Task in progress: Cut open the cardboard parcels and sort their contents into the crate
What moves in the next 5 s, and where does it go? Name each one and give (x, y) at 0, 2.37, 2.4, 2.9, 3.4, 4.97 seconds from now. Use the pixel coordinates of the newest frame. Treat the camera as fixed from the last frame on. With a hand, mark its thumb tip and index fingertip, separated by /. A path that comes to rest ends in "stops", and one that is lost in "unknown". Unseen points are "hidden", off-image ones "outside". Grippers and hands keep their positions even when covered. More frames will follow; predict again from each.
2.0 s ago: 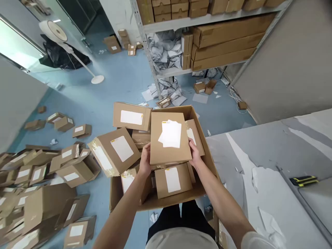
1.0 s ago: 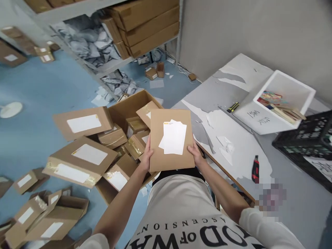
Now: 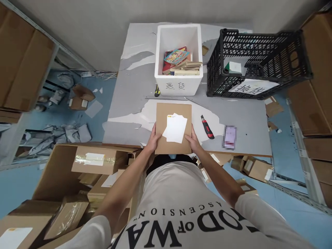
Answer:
taped cardboard parcel with white labels: (174, 128) (173, 125) (173, 125) (174, 123) (174, 122) (175, 119)
left hand: (160, 133)/(156, 122) (156, 138)/(156, 133) (156, 138)/(156, 133) (154, 125)/(152, 131) (152, 134)/(154, 128) (157, 133)/(156, 128)
right hand: (186, 135)/(189, 122) (187, 145)/(189, 136) (187, 145)/(189, 136) (194, 124)/(196, 133) (195, 135)/(196, 127) (191, 135)/(192, 129)

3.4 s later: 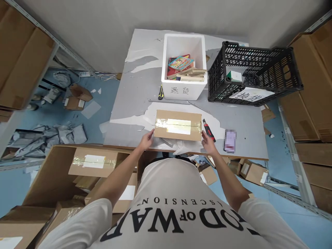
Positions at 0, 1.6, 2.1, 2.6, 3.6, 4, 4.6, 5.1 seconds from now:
left hand: (157, 136)/(158, 131) (162, 136)/(160, 131) (160, 122)/(159, 121) (159, 142)/(159, 126) (163, 123)/(161, 121) (157, 126)/(157, 122) (161, 137)/(161, 136) (161, 125)/(159, 132)
right hand: (199, 138)/(199, 131) (195, 138)/(195, 132) (198, 126)/(197, 129) (193, 145)/(193, 134) (198, 129)/(197, 127) (199, 130)/(197, 126) (197, 141)/(197, 137) (197, 129)/(204, 136)

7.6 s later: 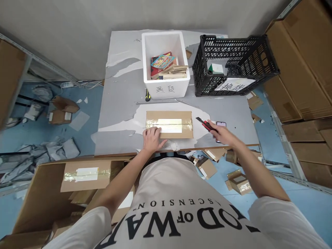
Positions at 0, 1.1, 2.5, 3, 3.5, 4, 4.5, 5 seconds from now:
taped cardboard parcel with white labels: (169, 124) (170, 125) (170, 124) (171, 117) (173, 120) (172, 120) (171, 118) (164, 123)
red and black utility knife: (208, 127) (206, 131) (194, 142) (189, 100) (193, 107) (186, 145) (197, 123) (186, 109)
left hand: (167, 139)/(161, 128) (172, 137)/(165, 120) (149, 113)/(151, 112) (157, 138)/(155, 135) (157, 134)/(154, 130) (164, 100)/(166, 97) (147, 110)/(148, 108) (143, 133)/(141, 132)
right hand: (212, 131)/(207, 120) (204, 135)/(201, 125) (195, 139)/(197, 138) (188, 98)/(189, 97) (192, 106)/(195, 104) (189, 144)/(189, 143) (200, 122)/(200, 120) (187, 109)/(187, 106)

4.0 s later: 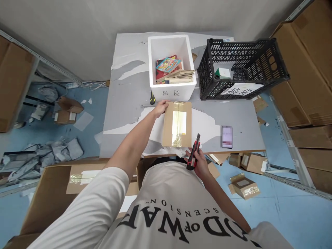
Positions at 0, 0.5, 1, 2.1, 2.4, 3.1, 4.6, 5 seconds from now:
taped cardboard parcel with white labels: (177, 124) (177, 123) (170, 128) (169, 128) (169, 129) (170, 129) (169, 126) (169, 126)
red and black utility knife: (193, 153) (203, 133) (192, 121) (204, 140) (205, 152) (207, 136) (193, 148) (193, 148)
left hand: (169, 104)/(171, 102) (153, 115)/(153, 113) (148, 138)/(146, 136) (175, 143)/(165, 127) (175, 142)/(165, 126) (174, 142)/(164, 127) (171, 146)/(167, 134) (165, 140)/(163, 130)
right hand: (195, 150)/(195, 149) (206, 128)/(206, 126) (193, 115)/(193, 111) (204, 140)/(201, 130) (204, 151)/(199, 142) (207, 138)/(209, 133) (177, 106)/(180, 102) (180, 122)/(175, 114)

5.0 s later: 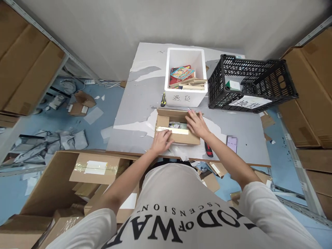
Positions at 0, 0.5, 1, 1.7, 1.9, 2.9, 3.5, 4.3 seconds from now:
taped cardboard parcel with white labels: (178, 127) (178, 129) (177, 131) (182, 127) (180, 133) (182, 131) (183, 133) (184, 135)
left hand: (173, 140)/(172, 131) (157, 143)/(162, 120) (164, 131)/(167, 129) (174, 139)/(168, 128) (167, 144)/(160, 121) (173, 147)/(160, 121) unknown
right hand: (189, 124)/(185, 117) (186, 141)/(187, 136) (185, 143)/(184, 143) (192, 138)/(193, 132) (196, 138)/(202, 124) unknown

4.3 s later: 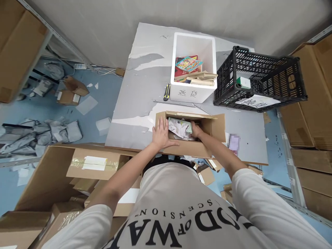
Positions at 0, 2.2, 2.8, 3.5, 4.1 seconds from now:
taped cardboard parcel with white labels: (190, 133) (192, 130) (189, 109) stops
small pale green product box: (185, 128) (182, 123) (204, 107) (213, 148) (197, 142)
plain white packing paper: hidden hidden (263, 89) (256, 142) (226, 136)
left hand: (178, 143)/(167, 119) (182, 148)/(186, 137) (180, 122)/(183, 115) (181, 128)/(185, 112) (191, 144)/(192, 134)
right hand: (189, 137)/(191, 123) (193, 132)/(193, 121) (218, 103)/(217, 94) (229, 143)/(223, 138) (204, 141)/(197, 132)

